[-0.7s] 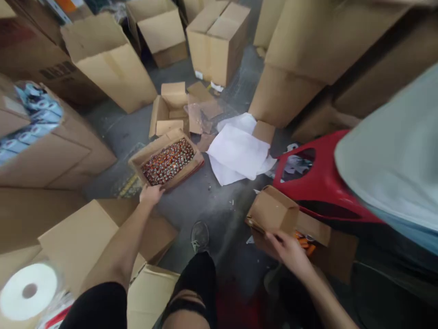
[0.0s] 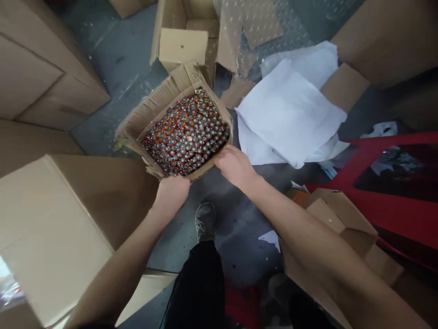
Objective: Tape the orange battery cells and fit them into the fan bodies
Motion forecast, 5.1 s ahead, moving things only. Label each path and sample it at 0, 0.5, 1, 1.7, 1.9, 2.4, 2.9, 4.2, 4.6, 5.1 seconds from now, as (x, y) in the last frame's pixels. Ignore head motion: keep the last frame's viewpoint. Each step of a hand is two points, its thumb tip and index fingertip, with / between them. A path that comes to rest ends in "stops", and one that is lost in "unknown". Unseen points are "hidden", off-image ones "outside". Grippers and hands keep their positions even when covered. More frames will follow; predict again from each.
large carton of orange battery cells: (181, 130) (207, 191) stops
left hand: (185, 185)/(183, 189) (179, 246)/(182, 253) (223, 201)/(221, 201) (222, 179)/(223, 175) (221, 176)/(225, 176) (228, 177)/(233, 173) (226, 177)/(230, 180) (188, 193)/(193, 194) stops
right hand: (219, 162)/(217, 167) (213, 252)/(209, 240) (241, 205)/(240, 204) (239, 185)/(240, 168) (241, 180)/(242, 175) (243, 180)/(240, 179) (341, 254)/(329, 246) (215, 183)/(222, 170) (216, 181)/(224, 168) (217, 183)/(221, 172)

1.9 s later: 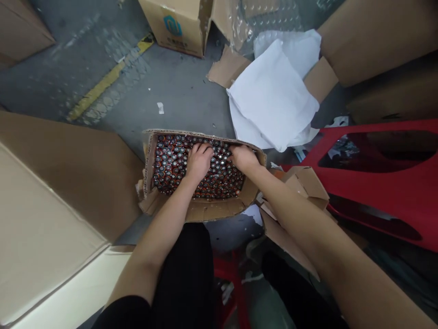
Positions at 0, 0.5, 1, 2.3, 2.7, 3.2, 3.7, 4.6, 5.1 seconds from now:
left hand: (210, 154)/(213, 154) (217, 155)/(222, 152) (216, 154)/(220, 158) (179, 168)/(184, 170) (178, 168)/(183, 170) (182, 167)/(186, 170) (183, 168)/(187, 171) stops
right hand: (230, 159)/(230, 154) (233, 157)/(229, 157) (310, 211)/(302, 207) (204, 161)/(211, 149) (205, 160)/(212, 147) (205, 162)/(209, 151) (205, 162)/(209, 150) (205, 161)/(207, 147) (209, 159)/(207, 149)

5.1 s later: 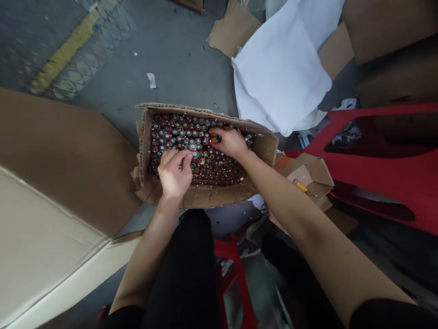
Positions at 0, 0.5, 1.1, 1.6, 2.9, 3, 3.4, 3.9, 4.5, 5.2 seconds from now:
small bunch of orange battery cells: (193, 148) (194, 149) (336, 217) hidden hidden hidden hidden hidden hidden hidden
bunch of orange battery cells: (216, 139) (237, 147) (352, 215) (284, 208) stops
orange battery cell: hidden hidden (243, 160) hidden (189, 132) (192, 131) (191, 132) (196, 134) (201, 135) (202, 134)
left hand: (190, 154)/(193, 158) (194, 153)/(196, 157) (344, 195)/(341, 199) (256, 170)/(253, 168) (188, 136)/(193, 128) stops
right hand: (212, 144)/(209, 132) (231, 150)/(235, 143) (342, 218)/(349, 214) (311, 192)/(309, 179) (203, 173)/(202, 148) (207, 179)/(203, 149) (213, 170)/(204, 148) (219, 174)/(205, 153) (216, 169)/(201, 147) (216, 166)/(204, 152)

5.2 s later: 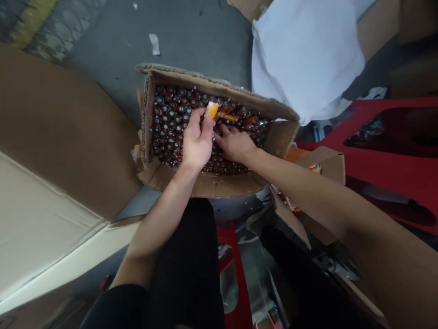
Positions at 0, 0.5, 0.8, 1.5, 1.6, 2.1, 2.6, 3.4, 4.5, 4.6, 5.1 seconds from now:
orange battery cell: (211, 111) (214, 115) (212, 111) (330, 185) (336, 188) hidden hidden hidden hidden hidden hidden
bunch of orange battery cells: hidden (227, 143) (229, 129) (366, 207) (359, 198) (301, 192) stops
orange battery cell: hidden hidden hidden (238, 170) (238, 170) (238, 170) (225, 167) (222, 163) (222, 161) (221, 158) (256, 156)
bunch of orange battery cells: hidden hidden hidden hidden hidden hidden hidden hidden hidden (235, 151) (292, 181)
left hand: (208, 117)/(210, 114) (213, 119)/(215, 115) (210, 117)/(212, 113) (326, 185)/(331, 184) (330, 192)/(338, 192) (248, 163)/(241, 165) (216, 170)/(217, 167) (213, 170)/(214, 166) (214, 169)/(215, 162) (214, 166)/(215, 158) (253, 161)/(252, 159)
right hand: (222, 152)/(210, 136) (224, 141)/(216, 136) (237, 121)/(227, 123) (373, 197)/(363, 187) (368, 192)/(366, 192) (322, 174)/(313, 164) (231, 155)/(222, 147) (228, 152)/(222, 147) (232, 158)/(221, 151) (234, 159)/(222, 153) (288, 173)/(293, 162)

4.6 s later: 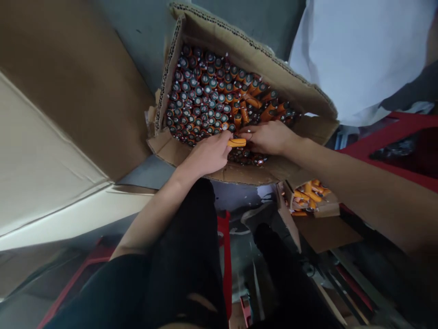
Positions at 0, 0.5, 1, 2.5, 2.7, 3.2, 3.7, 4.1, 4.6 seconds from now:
orange battery cell: (237, 143) (278, 147) (382, 208) hidden hidden hidden hidden hidden hidden
bunch of orange battery cells: (252, 139) (318, 179) hidden (336, 187) (336, 187) (336, 187) (336, 187) (336, 187) hidden
bunch of orange battery cells: hidden hidden hidden hidden (246, 124) (238, 124) (312, 110) (410, 217) (337, 180)
left hand: (227, 149)/(230, 141) (275, 151)/(272, 150) (366, 209)/(369, 200) (265, 209)/(269, 206) (262, 210)/(263, 209) (267, 208)/(259, 203) (276, 212)/(275, 206) (299, 201)/(297, 200) (324, 200)/(325, 198)
right hand: (248, 147)/(237, 139) (315, 170)/(321, 161) unknown

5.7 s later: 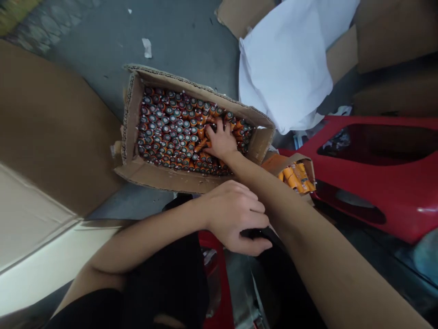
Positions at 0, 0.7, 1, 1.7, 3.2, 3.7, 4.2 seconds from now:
small cardboard box: (294, 176) (294, 176) (294, 176) (294, 176) (300, 191) hidden hidden
bunch of orange battery cells: (214, 137) (214, 137) (213, 140) (210, 148) hidden hidden hidden
left hand: (272, 240)/(246, 229) (266, 226)/(243, 219) (265, 223)/(244, 217) (266, 219)/(246, 213) unknown
right hand: (203, 151)/(205, 126) (208, 146)/(205, 133) (209, 144)/(205, 133) (208, 149)/(204, 146) (320, 203)/(298, 191) outside unknown

